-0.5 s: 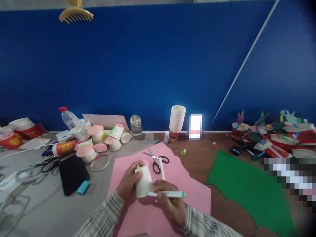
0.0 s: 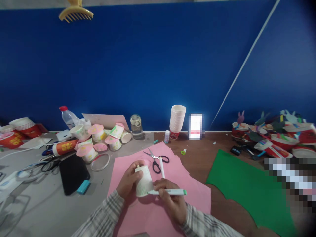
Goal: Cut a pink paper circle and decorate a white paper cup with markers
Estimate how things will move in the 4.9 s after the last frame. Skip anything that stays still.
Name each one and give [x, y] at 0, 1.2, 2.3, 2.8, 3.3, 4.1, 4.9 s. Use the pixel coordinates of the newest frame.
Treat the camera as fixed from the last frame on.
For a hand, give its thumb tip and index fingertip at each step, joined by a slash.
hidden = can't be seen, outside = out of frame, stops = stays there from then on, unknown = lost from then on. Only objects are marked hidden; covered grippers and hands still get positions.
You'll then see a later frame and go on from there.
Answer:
white marker with green end: [168, 192] [168, 189] [168, 187] [169, 187] [167, 191] [164, 198] [172, 184]
right hand: [159, 189]/[155, 192] [160, 186]/[156, 190] [162, 182]/[158, 187] [163, 182]/[158, 186] unknown

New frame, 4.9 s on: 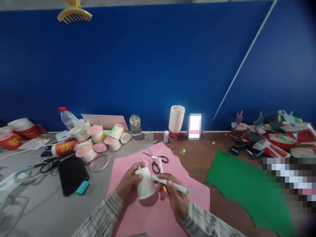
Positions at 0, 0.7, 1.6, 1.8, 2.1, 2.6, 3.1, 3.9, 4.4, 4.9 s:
white marker with green end: [171, 184] [169, 190] [169, 191] [168, 191] [169, 191] [168, 191] [170, 190] stops
right hand: [169, 181]/[158, 178] [163, 185]/[156, 185] unknown

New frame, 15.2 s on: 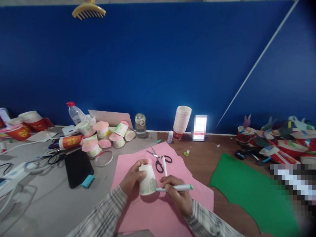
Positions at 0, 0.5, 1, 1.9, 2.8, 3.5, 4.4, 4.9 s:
white marker with green end: [175, 188] [175, 188] [174, 187] [174, 181] [166, 190] [174, 190] stops
right hand: [166, 185]/[162, 190] [167, 184]/[163, 189] [166, 182]/[162, 187] [169, 177]/[163, 177] [159, 187]/[155, 177] [164, 187]/[160, 174] [170, 184]/[162, 186] [172, 182]/[163, 185]

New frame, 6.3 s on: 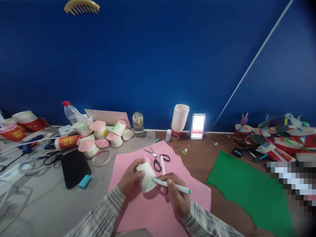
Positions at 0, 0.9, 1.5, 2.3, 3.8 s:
white marker with green end: [172, 186] [173, 186] [175, 183] [165, 186] [172, 186]
right hand: [169, 179]/[160, 182] [168, 179]/[161, 183] [172, 177]/[163, 177] [160, 184]/[155, 173] [166, 183]/[161, 186]

